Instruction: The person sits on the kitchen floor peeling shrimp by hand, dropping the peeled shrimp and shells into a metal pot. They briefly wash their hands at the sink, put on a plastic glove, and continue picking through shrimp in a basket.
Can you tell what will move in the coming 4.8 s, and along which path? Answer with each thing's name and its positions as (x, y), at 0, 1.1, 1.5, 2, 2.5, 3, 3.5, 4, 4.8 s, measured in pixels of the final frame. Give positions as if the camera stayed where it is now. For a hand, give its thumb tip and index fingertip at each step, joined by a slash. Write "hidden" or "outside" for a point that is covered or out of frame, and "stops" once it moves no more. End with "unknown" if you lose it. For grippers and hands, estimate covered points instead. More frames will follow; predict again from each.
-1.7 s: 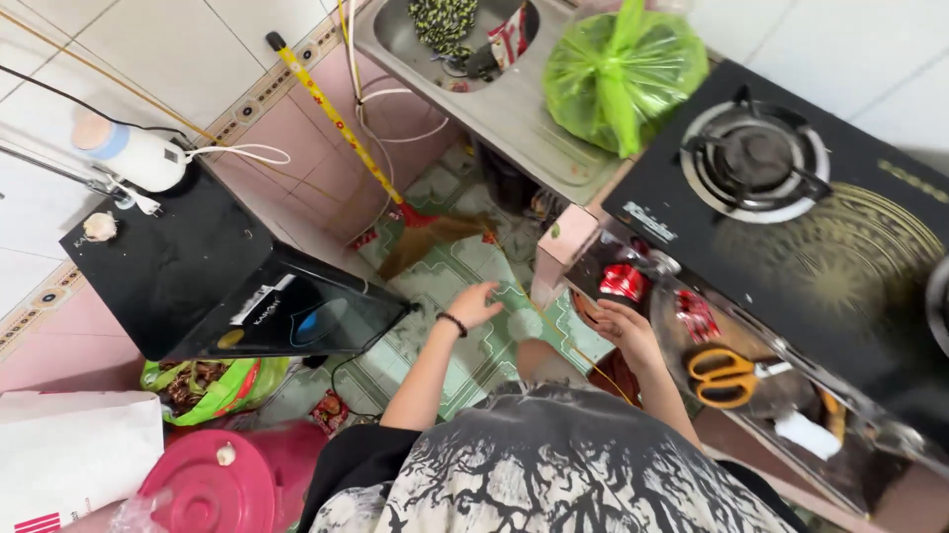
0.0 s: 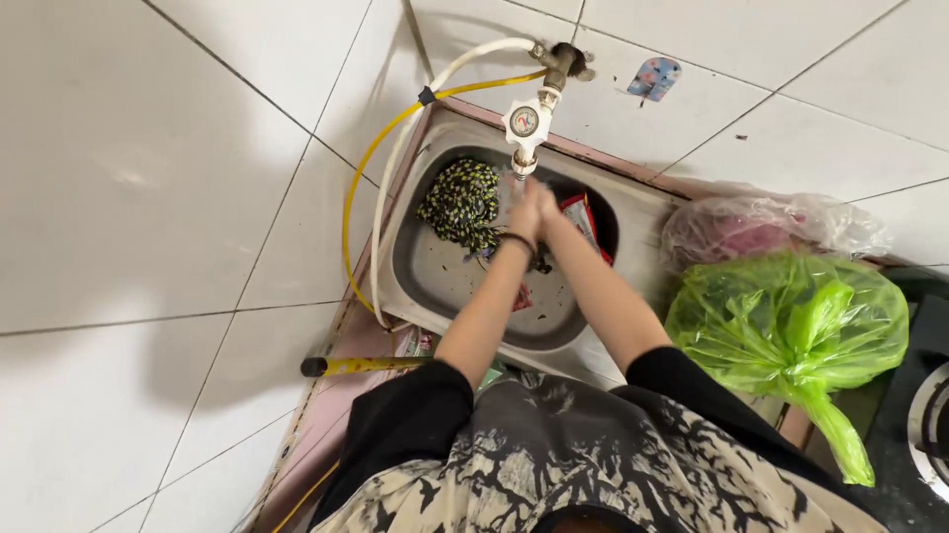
white star-shaped faucet knob: (525, 121) (525, 121) (525, 121) (525, 121) (525, 121) (514, 84) hidden hidden hidden
left hand: (516, 167)/(524, 180) (519, 171)/(530, 164) (518, 152)/(511, 152) (498, 158)/(503, 149) (486, 178)/(482, 171) (531, 85)/(498, 74) unknown
right hand: (525, 179)/(505, 187) (520, 161)/(506, 155) (508, 167)/(508, 155) (505, 150)/(502, 146) (503, 149)/(499, 169) (500, 185)/(497, 169) (531, 196)/(528, 180) (533, 244)/(538, 203) (517, 235)/(535, 235)

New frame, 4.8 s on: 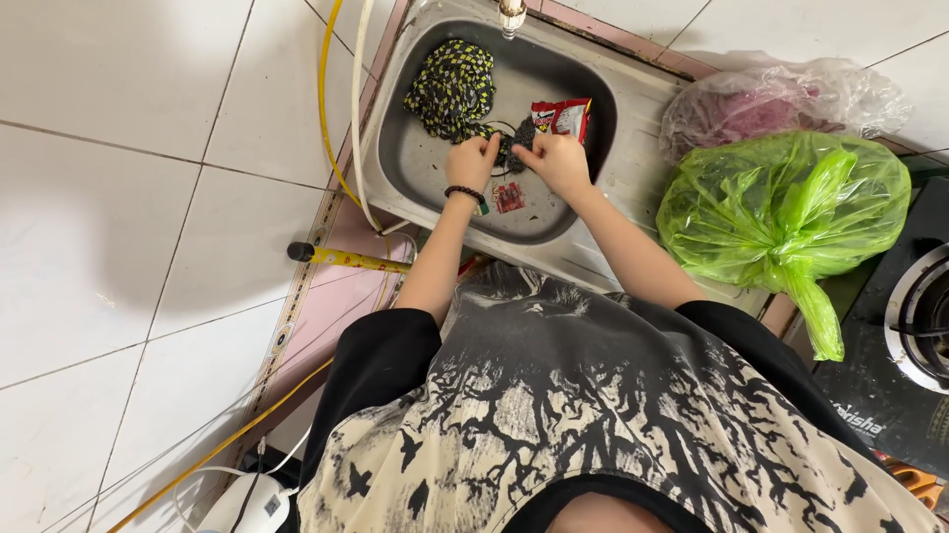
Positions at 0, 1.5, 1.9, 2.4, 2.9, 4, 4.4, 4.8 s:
left hand: (496, 140)/(487, 148) (525, 167)/(523, 121) (540, 192)/(540, 128) (746, 456)/(829, 429) outside outside outside outside
right hand: (518, 154)/(537, 155) (558, 208)/(568, 155) (637, 268)/(679, 214) (746, 491)/(823, 495) outside outside outside outside

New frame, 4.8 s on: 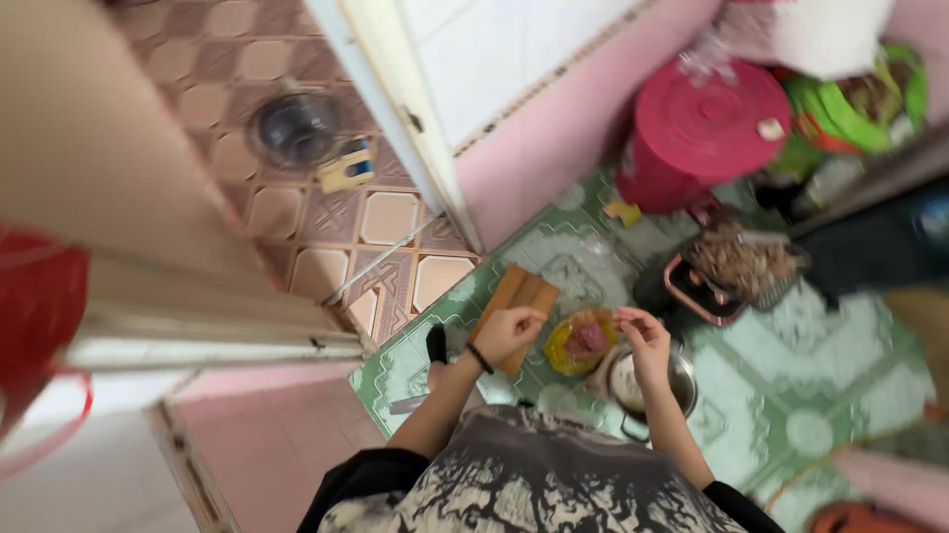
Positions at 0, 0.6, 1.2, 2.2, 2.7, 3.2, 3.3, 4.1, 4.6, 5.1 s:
left hand: (538, 326)/(540, 319) (568, 325)/(599, 306) (540, 353)/(549, 350) (618, 259)/(615, 256) (589, 321)/(589, 320) (582, 348)/(580, 349) (579, 340)/(579, 343) (576, 351)/(578, 357) (590, 413)/(590, 424) (593, 399)/(599, 411)
right hand: (623, 322)/(621, 311) (607, 390)/(615, 384) (698, 490)/(735, 484) (713, 402)/(720, 398) unknown

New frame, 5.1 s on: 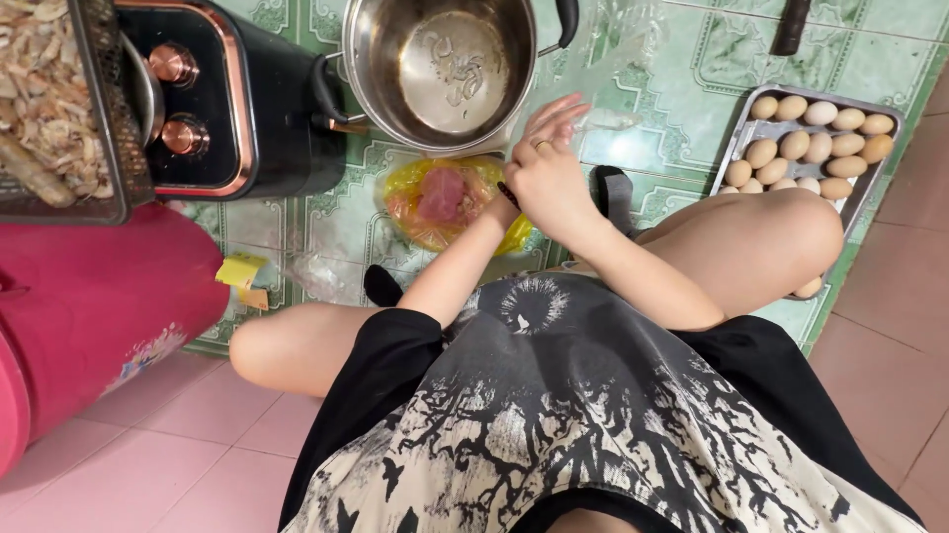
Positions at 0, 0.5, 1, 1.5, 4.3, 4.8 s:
left hand: (573, 133)/(587, 107) (485, 117)/(515, 118) (386, 139)/(437, 52) (372, 123)/(424, 42) unknown
right hand: (521, 183)/(523, 177) (469, 229)/(467, 216) (473, 205)/(478, 194) (459, 208)/(459, 198) (510, 72)/(514, 59) (517, 69)/(523, 59)

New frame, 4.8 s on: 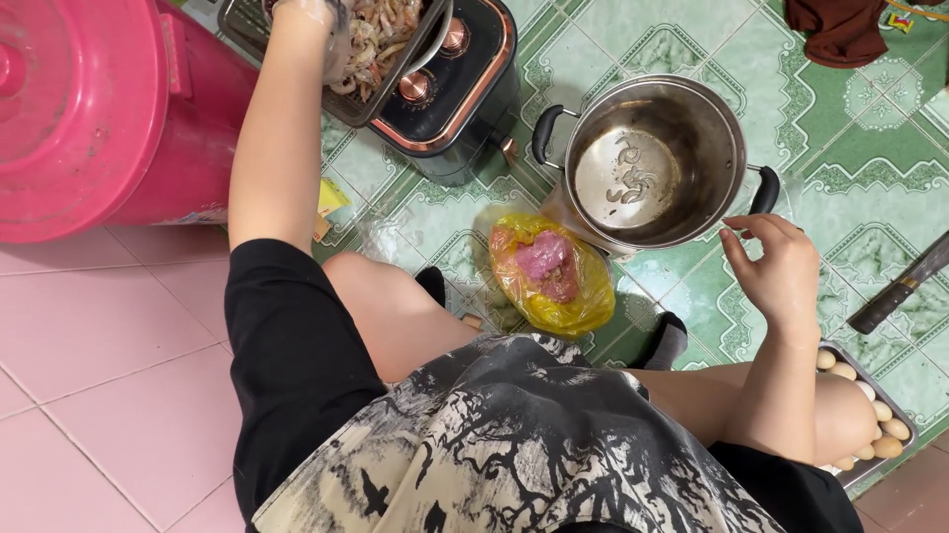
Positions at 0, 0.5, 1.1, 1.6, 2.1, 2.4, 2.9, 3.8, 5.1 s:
small knife with wooden handle: hidden hidden (280, 6) outside outside hidden hidden outside outside
right hand: (723, 233)/(731, 229) (704, 230)/(713, 227) (506, 127)/(503, 130) (442, 97)/(453, 109) (435, 96)/(451, 86) (433, 96)/(450, 84) (434, 95)/(450, 84) (429, 92)/(446, 83) (441, 84)/(448, 79)

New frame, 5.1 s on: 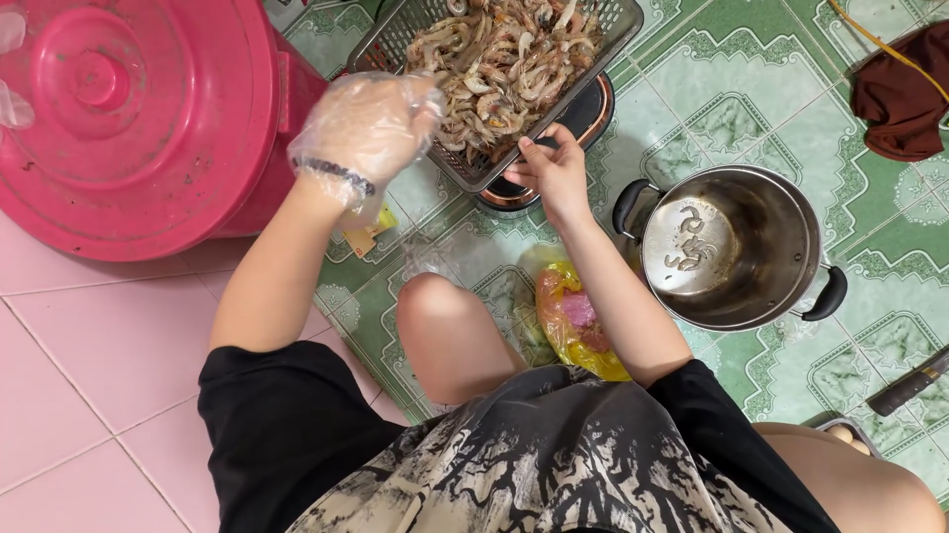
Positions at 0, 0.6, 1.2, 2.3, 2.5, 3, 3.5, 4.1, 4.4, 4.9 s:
small knife with wooden handle: (442, 80) (437, 51) (441, 61) (502, 80) (454, 63) (500, 118) (480, 105) (499, 111) (471, 104) hidden
left hand: (429, 99)/(414, 107) (420, 76)/(417, 82) (420, 76)/(420, 84) (476, 95)/(472, 103) (434, 83)/(430, 97) (474, 128)/(464, 138) (455, 121)/(448, 128) (474, 125)/(467, 133) (450, 122)/(440, 134) (476, 126)/(463, 123)

